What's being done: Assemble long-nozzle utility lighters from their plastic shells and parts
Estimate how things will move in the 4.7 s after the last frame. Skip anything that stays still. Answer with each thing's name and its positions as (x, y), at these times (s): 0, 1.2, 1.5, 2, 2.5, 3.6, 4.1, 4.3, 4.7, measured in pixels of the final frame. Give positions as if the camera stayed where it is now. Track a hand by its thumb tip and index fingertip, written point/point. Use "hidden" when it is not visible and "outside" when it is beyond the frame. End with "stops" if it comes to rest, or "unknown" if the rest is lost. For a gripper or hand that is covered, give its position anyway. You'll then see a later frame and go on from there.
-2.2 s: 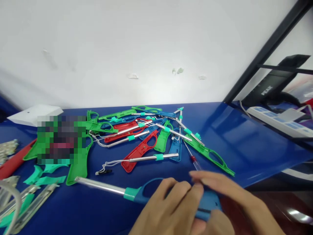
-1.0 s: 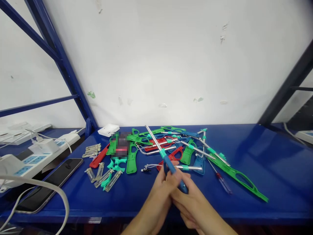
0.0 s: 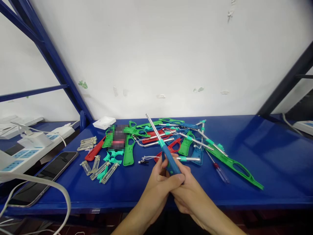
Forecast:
blue long-nozzle lighter: (166, 153) (244, 138) (242, 136) (257, 123) hidden (242, 141) stops
green lighter shell half: (231, 164) (231, 164) (231, 164) (231, 164) (231, 164) (231, 164) (233, 163) (234, 163) (266, 165)
left hand: (187, 175)/(178, 157) (191, 179)/(200, 182) (191, 180)/(201, 188) (189, 180)/(198, 194) (188, 179)/(196, 194) (190, 180)/(196, 197) (178, 178)/(188, 186) (188, 184)/(189, 188) (199, 194)/(196, 201)
right hand: (157, 184)/(162, 166) (243, 140)/(247, 135) (243, 140)/(248, 134) (253, 134)/(257, 129) unknown

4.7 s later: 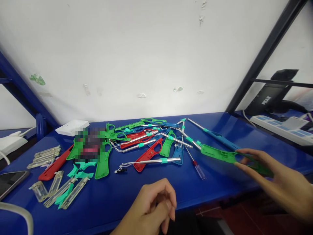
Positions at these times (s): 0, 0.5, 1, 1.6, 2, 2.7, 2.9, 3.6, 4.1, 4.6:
green lighter shell half: (234, 158) (232, 176) (137, 192) (127, 183) (140, 185) (145, 184) (145, 185) (158, 186) (156, 185) (154, 188)
metal nozzle tube with teal collar and wires: (159, 161) (159, 161) (159, 161) (159, 161) (159, 161) (159, 161) (159, 161) (159, 161) (160, 162) (163, 148)
left hand: (178, 201)/(175, 209) (168, 200)/(174, 193) (148, 203)/(151, 199) (134, 177)/(131, 178) (130, 178)/(132, 187) (132, 181)/(135, 191) (132, 180)/(135, 184) (134, 197)/(142, 180) (124, 194)/(133, 188) (117, 178)/(128, 169)
right hand: (236, 164)/(237, 153) (240, 176)/(233, 163) (162, 182)/(160, 159) (155, 194)/(151, 188) (160, 179)/(158, 181) (166, 170)/(164, 174) (166, 170)/(165, 173) (171, 171)/(172, 169) (171, 162)/(172, 162) (176, 146)/(175, 146)

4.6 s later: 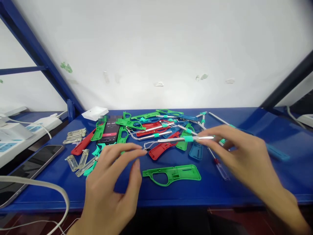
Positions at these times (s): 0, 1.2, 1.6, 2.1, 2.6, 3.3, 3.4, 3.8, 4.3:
metal nozzle tube with teal collar and wires: (183, 139) (146, 114) (137, 149) (137, 164) (132, 174) (122, 174) (120, 175) stops
left hand: (136, 162)/(147, 155) (162, 108)/(146, 114) (146, 146)/(136, 145) (134, 158)/(136, 161) (130, 173)/(130, 174) (117, 177)/(120, 175) (114, 179)/(118, 176) (109, 186)/(116, 176) (115, 190)/(137, 175)
right hand: (200, 139)/(197, 139) (157, 160)/(153, 160) (170, 159)/(168, 169) (163, 164)/(169, 173) (159, 173)/(159, 175) (157, 173)/(155, 176) (155, 174)/(155, 178) (151, 175)/(151, 178) (147, 183)/(151, 175)

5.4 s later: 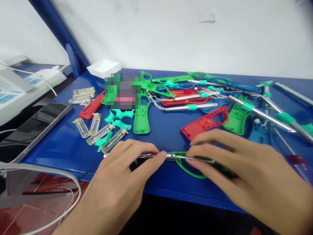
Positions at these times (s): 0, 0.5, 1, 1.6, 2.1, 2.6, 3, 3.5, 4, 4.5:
metal nozzle tube with teal collar and wires: (142, 156) (141, 154) (142, 153) (145, 153) (148, 151) (154, 149) (160, 143) (159, 145) (159, 143) (159, 142)
left hand: (139, 161)/(167, 158) (137, 159)/(166, 154) (138, 160)/(167, 157) (152, 160)/(167, 158) (151, 157)/(170, 158) (153, 155)/(176, 154) (174, 161)/(201, 153) (175, 155)/(199, 154) (169, 157)/(198, 155) (170, 156)/(201, 155)
right hand: (194, 160)/(188, 159) (194, 159)/(188, 158) (195, 159)/(187, 157) (198, 159)/(187, 159) (197, 159)/(187, 158) (233, 152)/(214, 145) (242, 159)/(227, 147) (238, 152)/(231, 154) (229, 157)/(221, 152) (224, 158)/(217, 154)

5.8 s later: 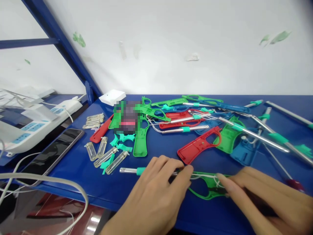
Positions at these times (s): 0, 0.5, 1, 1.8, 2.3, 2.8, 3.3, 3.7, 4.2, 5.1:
metal nozzle tube with teal collar and wires: (156, 172) (152, 171) (152, 172) (160, 171) (157, 171) (157, 170) (157, 172) (157, 172) (161, 165) (163, 167)
teal plastic trigger: (124, 148) (124, 148) (142, 154) (191, 169) (198, 187) (198, 186) (207, 189) (206, 188) (204, 181) (204, 181)
left hand: (178, 182)/(193, 173) (115, 143)/(123, 141) unknown

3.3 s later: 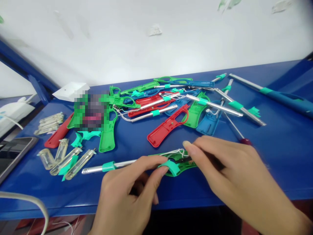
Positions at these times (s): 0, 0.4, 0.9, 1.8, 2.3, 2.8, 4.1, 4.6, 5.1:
metal nozzle tube with teal collar and wires: (118, 165) (119, 165) (122, 157) (123, 158) (120, 162) (116, 163) (123, 153) stops
teal plastic trigger: (171, 168) (170, 167) (167, 161) (168, 161) (175, 162) (176, 163) (177, 155) stops
left hand: (167, 163)/(170, 164) (164, 163)/(166, 170) (163, 157)/(160, 160) (155, 163)/(160, 165) (157, 161)/(167, 161) (154, 162)/(168, 161) (156, 166)/(171, 152) (154, 156)/(165, 153) (161, 149)/(172, 154)
right hand: (185, 147)/(199, 168) (184, 145)/(200, 167) (187, 144)/(204, 168) (187, 143)/(203, 167) (187, 146)/(203, 169) (190, 147)/(206, 173) (191, 155)/(191, 162) (192, 154)/(192, 162) (191, 152)/(192, 159)

